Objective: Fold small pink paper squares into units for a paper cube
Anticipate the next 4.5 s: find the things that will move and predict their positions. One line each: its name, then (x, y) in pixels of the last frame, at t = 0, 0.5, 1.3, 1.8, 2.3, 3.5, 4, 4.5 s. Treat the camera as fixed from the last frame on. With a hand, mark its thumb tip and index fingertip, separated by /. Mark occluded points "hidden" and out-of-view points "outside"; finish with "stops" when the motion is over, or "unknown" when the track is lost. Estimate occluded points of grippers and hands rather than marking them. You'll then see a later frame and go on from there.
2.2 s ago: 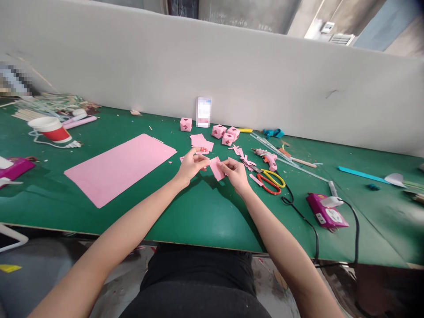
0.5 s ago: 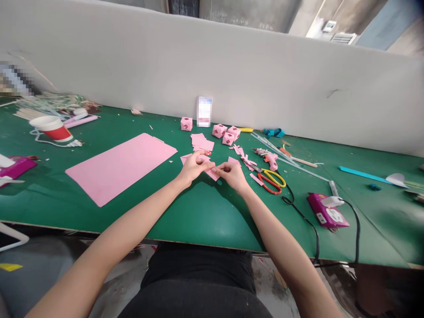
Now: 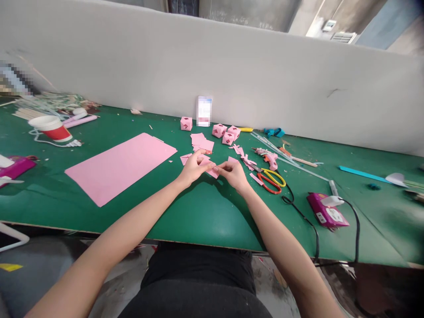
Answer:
small pink paper square: (211, 170) (211, 166) (211, 166) (211, 169) (211, 166) (213, 164) (212, 167) (218, 163)
left hand: (217, 164)/(210, 153) (214, 159)/(205, 149) (214, 162)/(206, 145) (215, 165)/(208, 150) (214, 162)/(206, 148) (211, 157)/(203, 149) (210, 163)/(207, 151) (204, 162)/(202, 152)
right hand: (212, 168)/(215, 172) (213, 169)/(215, 169) (214, 164)/(215, 168) (217, 166)/(216, 170) (218, 163)/(218, 167) (222, 160)/(221, 161) (216, 163)/(215, 166) (224, 158)/(223, 162)

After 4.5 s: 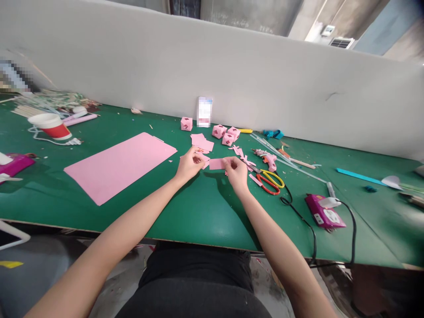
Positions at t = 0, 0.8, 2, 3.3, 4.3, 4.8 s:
left hand: (204, 163)/(202, 152) (213, 158)/(207, 148) (212, 160)/(204, 150) (218, 168)/(212, 153) stops
right hand: (224, 159)/(223, 162) (216, 161)/(216, 159) (213, 163)/(212, 163) (216, 161)/(216, 162) (215, 162)/(216, 164) (215, 163)/(215, 166)

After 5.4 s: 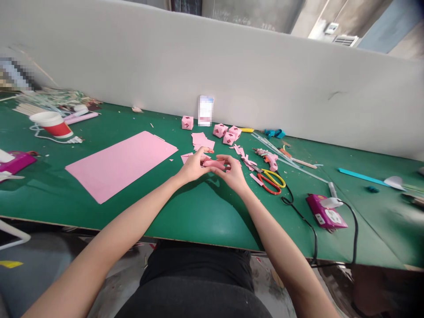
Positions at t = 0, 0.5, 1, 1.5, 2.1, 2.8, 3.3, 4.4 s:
small pink paper square: (213, 164) (214, 163) (214, 160) (214, 159) (215, 159) (216, 157) (215, 155) (211, 159)
left hand: (215, 169)/(212, 153) (216, 169)/(210, 153) (216, 165)/(207, 150) (217, 164)/(209, 152) (218, 164)/(209, 151) (215, 162)/(205, 150) (215, 161)/(205, 149) (209, 157)/(206, 150)
right hand: (212, 167)/(215, 159) (216, 169)/(218, 157) (230, 163)/(232, 155) (217, 159)/(219, 168) (218, 158)/(221, 168) (220, 158)/(222, 165) (225, 155)/(221, 161) (215, 162)/(213, 161)

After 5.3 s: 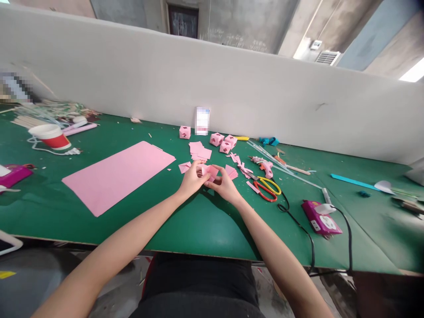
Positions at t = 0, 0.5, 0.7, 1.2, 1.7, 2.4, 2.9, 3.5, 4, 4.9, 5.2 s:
right hand: (204, 183)/(210, 167) (214, 170)/(212, 172) (222, 164)/(215, 170) (216, 169)/(214, 170) stops

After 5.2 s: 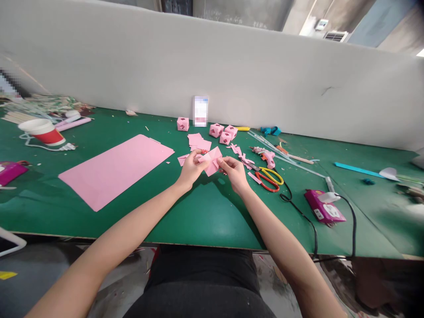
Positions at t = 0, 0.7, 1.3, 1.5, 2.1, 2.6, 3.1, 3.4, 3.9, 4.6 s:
right hand: (217, 159)/(217, 163) (213, 161)/(213, 168) (211, 164)/(214, 172) (213, 161)/(214, 170) (212, 163)/(215, 170) (224, 155)/(221, 161) (214, 164)/(215, 165) stops

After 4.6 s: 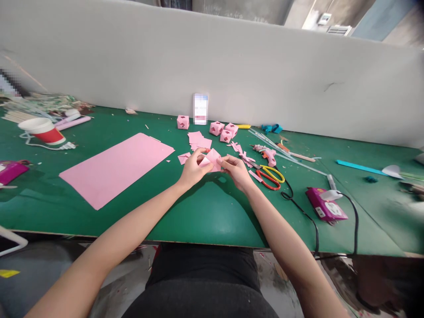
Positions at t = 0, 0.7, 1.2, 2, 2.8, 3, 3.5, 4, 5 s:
right hand: (217, 160)/(219, 163) (221, 154)/(222, 166) (215, 159)/(218, 169) (207, 164)/(211, 169) (217, 160)/(217, 163) (215, 160)/(217, 163) (220, 164)/(216, 162) (215, 164)/(217, 167) (220, 159)/(220, 162)

